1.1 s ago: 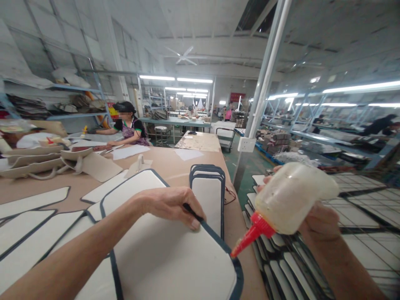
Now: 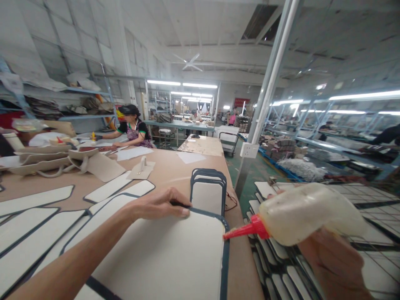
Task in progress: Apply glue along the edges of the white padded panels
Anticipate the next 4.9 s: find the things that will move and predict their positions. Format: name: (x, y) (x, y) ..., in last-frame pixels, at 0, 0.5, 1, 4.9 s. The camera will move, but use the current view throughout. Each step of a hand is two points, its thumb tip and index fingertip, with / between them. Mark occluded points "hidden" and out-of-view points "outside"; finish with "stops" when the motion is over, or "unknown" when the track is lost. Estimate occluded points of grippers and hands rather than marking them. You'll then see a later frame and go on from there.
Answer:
glue bottle with red nozzle: (301, 214) (292, 216) (291, 221) (282, 214)
white padded panel with dark trim: (159, 254) (158, 252) (155, 249) (135, 259)
left hand: (192, 215)/(178, 221) (188, 210)/(175, 215) (185, 205)/(178, 213) (164, 207)/(162, 218)
right hand: (308, 218)/(302, 190) (298, 219)/(297, 190) (297, 226)/(293, 195) (285, 213)/(281, 187)

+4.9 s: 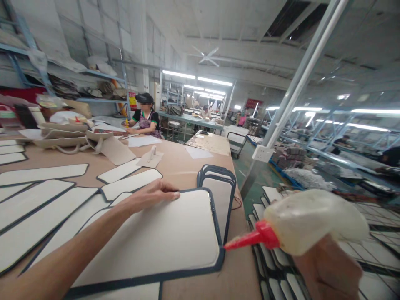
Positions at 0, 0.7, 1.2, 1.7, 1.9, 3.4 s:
glue bottle with red nozzle: (306, 222) (301, 185) (289, 201) (288, 203) (294, 211) (313, 230)
white padded panel with dark trim: (153, 240) (167, 241) (165, 238) (165, 240) (160, 243) (163, 232)
left hand: (182, 196)/(178, 207) (189, 203)/(180, 213) (194, 201)/(187, 210) (192, 200)/(185, 209) (190, 200)/(187, 212) (183, 189)/(184, 195)
right hand: (311, 221)/(306, 195) (313, 184)/(314, 162) (299, 204)/(290, 178) (303, 207)/(288, 180) (305, 214)/(289, 185) (313, 237)/(316, 208)

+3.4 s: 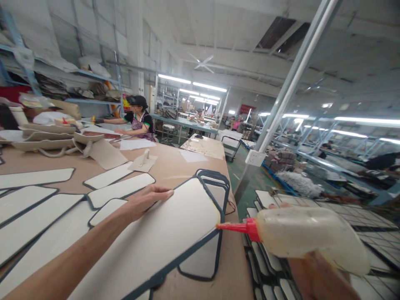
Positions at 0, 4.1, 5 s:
glue bottle with red nozzle: (303, 235) hidden (253, 241)
white padded panel with dark trim: (153, 242) (172, 216) (195, 208)
left hand: (176, 195)/(177, 201) (154, 181)/(158, 184) unknown

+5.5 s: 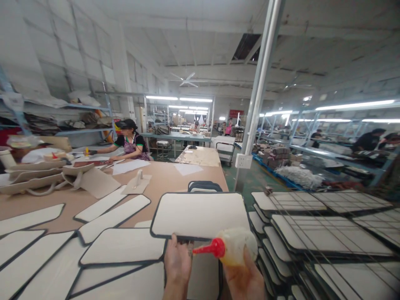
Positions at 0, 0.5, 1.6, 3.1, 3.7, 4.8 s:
glue bottle with red nozzle: (234, 247) (245, 241) (261, 214) (276, 243) (275, 245) (259, 250)
white padded panel with dark trim: (200, 216) (212, 223) (126, 294) (123, 296) (149, 267) (168, 266)
left hand: (178, 234)/(180, 225) (163, 242)/(154, 220) (140, 245)/(151, 237) (134, 245)/(147, 240) (151, 235)/(159, 224) (165, 233)/(170, 226)
right hand: (248, 245)/(241, 235) (255, 242)/(250, 235) (270, 216)/(263, 194) (287, 251)/(273, 211) (276, 249)/(282, 220) (259, 253)/(269, 224)

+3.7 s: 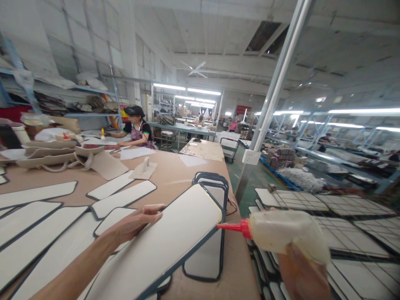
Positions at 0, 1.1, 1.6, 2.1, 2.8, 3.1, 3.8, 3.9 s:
glue bottle with red nozzle: (284, 233) (267, 236) (260, 241) (263, 230) (257, 214) (256, 211) (258, 194) (259, 193)
white padded panel with dark trim: (162, 242) (178, 243) (178, 247) (175, 245) (178, 244) (179, 243) (176, 241) (177, 240)
left hand: (164, 215)/(170, 206) (177, 214)/(179, 209) (176, 210)/(178, 208) (173, 207)/(175, 205) (176, 206)/(177, 202) (176, 205)/(178, 201) (172, 204)/(173, 198) (173, 204)/(174, 199)
right hand: (286, 237)/(292, 213) (269, 239)/(278, 215) (261, 247)/(264, 220) (262, 237)/(265, 213) (259, 216)/(263, 191) (256, 210)/(259, 189) (258, 196)/(260, 172) (260, 195)/(263, 172)

